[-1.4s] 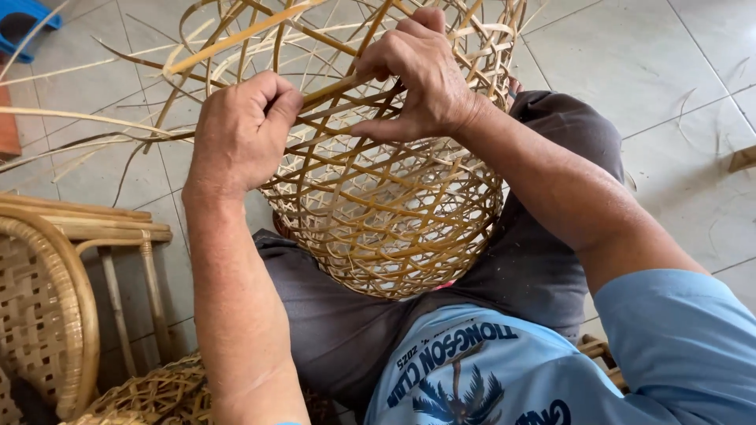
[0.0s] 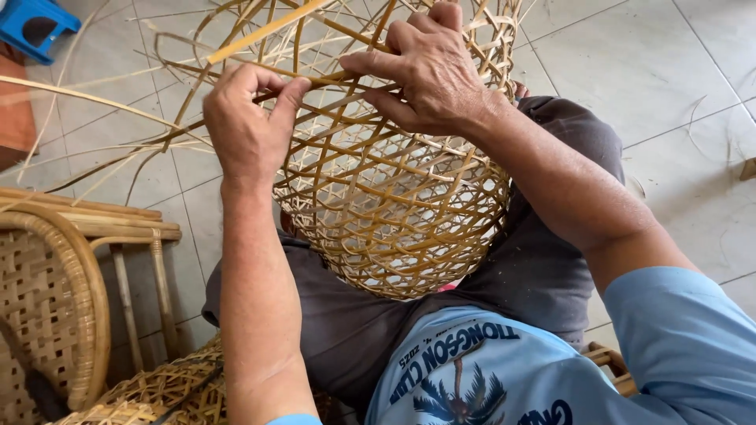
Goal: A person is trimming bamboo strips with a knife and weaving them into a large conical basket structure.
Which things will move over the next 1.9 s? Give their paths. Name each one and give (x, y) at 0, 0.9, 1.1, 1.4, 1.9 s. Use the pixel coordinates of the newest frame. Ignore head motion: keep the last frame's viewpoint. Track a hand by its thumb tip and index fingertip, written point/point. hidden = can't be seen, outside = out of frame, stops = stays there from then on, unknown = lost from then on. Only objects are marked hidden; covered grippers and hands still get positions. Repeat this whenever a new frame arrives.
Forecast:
left hand: (307, 77)/(278, 86) (337, 75)/(336, 73) (321, 65)/(311, 78) (320, 88)/(311, 100) (361, 110)/(330, 96)
right hand: (361, 88)/(344, 63) (347, 96)/(330, 52) (353, 97)/(343, 66) (357, 106)/(345, 74) (395, 113)/(386, 88)

